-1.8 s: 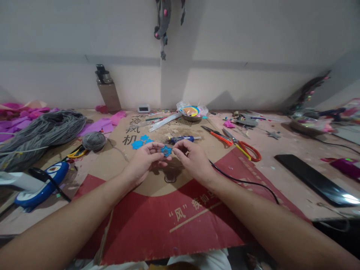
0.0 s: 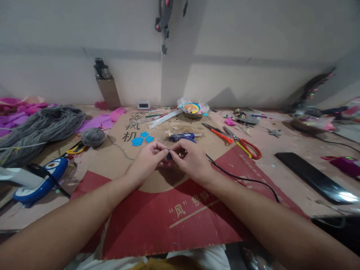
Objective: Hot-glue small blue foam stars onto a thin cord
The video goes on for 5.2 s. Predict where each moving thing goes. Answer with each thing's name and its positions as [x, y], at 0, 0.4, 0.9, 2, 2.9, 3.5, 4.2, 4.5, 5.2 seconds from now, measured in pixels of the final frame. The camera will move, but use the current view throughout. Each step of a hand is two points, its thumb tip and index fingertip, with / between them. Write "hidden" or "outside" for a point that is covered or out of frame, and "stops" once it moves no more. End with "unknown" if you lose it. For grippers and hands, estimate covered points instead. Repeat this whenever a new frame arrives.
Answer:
small blue foam star: [169, 154] [166, 153] [167, 152] [169, 151] [168, 149] [167, 148] [167, 149] [166, 149] [166, 144]
thin grey yarn cord: [170, 154] [169, 154] [171, 153] [174, 151] [172, 151] [172, 151] [172, 151] [172, 150] [172, 147]
left hand: [171, 149]/[167, 150] [167, 147]/[165, 150] [167, 145]/[164, 148] [170, 149]/[167, 145] [170, 150]/[164, 147] [170, 150]/[163, 146] [171, 150]/[165, 147] [170, 150]/[166, 147] [167, 146]/[162, 144]

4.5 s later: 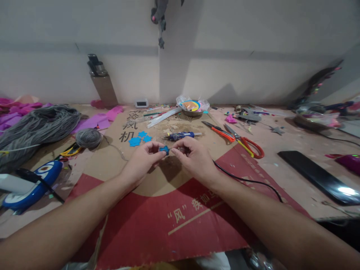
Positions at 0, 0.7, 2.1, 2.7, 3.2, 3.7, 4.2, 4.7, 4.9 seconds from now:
small blue foam star: [164, 150] [164, 145] [166, 152] [161, 147] [157, 143] [152, 140] stops
thin grey yarn cord: [170, 151] [171, 148] [171, 154] [167, 155] [164, 158] stops
left hand: [169, 151]/[164, 148] [165, 148]/[160, 145] [170, 153]/[166, 150] [164, 148]/[160, 148] [158, 145]/[154, 144] [153, 141]/[149, 142] stops
right hand: [173, 149]/[174, 151] [174, 148]/[174, 150] [174, 152]/[173, 153] [170, 154]/[170, 155] [182, 143]/[189, 140] [189, 146]/[188, 143] [183, 143]/[183, 139] [182, 144]/[181, 138] [182, 144]/[180, 137]

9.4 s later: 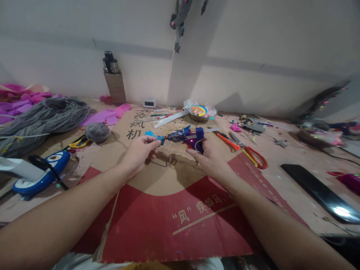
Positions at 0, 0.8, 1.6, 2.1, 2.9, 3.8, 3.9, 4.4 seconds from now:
right hand: [189, 148]/[188, 141] [190, 147]/[188, 138] stops

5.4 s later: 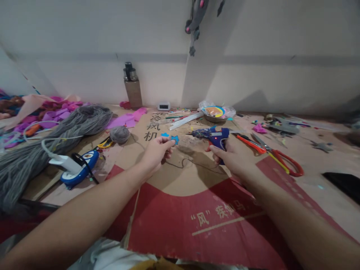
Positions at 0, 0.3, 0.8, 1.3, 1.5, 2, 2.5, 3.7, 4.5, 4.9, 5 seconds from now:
small blue foam star: [175, 140] [175, 138] [174, 135] [186, 144] [183, 139] [176, 133] [180, 137] [181, 144] [183, 147] stops
thin grey yarn cord: [183, 161] [184, 159] [184, 157] [193, 142] [189, 141] [182, 141] [185, 146] stops
left hand: [177, 141]/[172, 143] [177, 139]/[172, 141] [177, 138]/[171, 139] [185, 147]/[184, 146] [182, 142]/[181, 140] [177, 137]/[173, 136] [179, 140]/[176, 140] [183, 145]/[179, 142] [189, 148]/[183, 148] stops
right hand: [209, 146]/[212, 145] [210, 138]/[210, 144] [215, 139]/[222, 149] [198, 135]/[197, 139] [189, 141]/[189, 144] [182, 141]/[180, 140] [186, 147]/[186, 148] [188, 144]/[186, 145] [189, 145]/[186, 149] [188, 147]/[191, 142] [188, 146]/[192, 138]

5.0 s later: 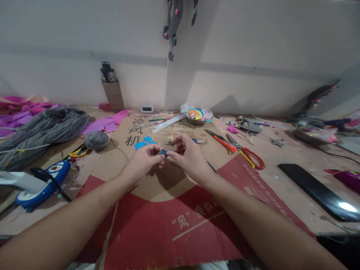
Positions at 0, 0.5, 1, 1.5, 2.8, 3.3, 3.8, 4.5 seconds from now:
small blue foam star: [163, 153] [162, 152] [162, 151] [163, 152] [162, 155] [163, 155] [165, 158] [165, 161]
right hand: [168, 152]/[172, 144] [165, 155]/[167, 151] [167, 149]/[170, 151] [167, 151]/[170, 153] [168, 149]/[170, 157] stops

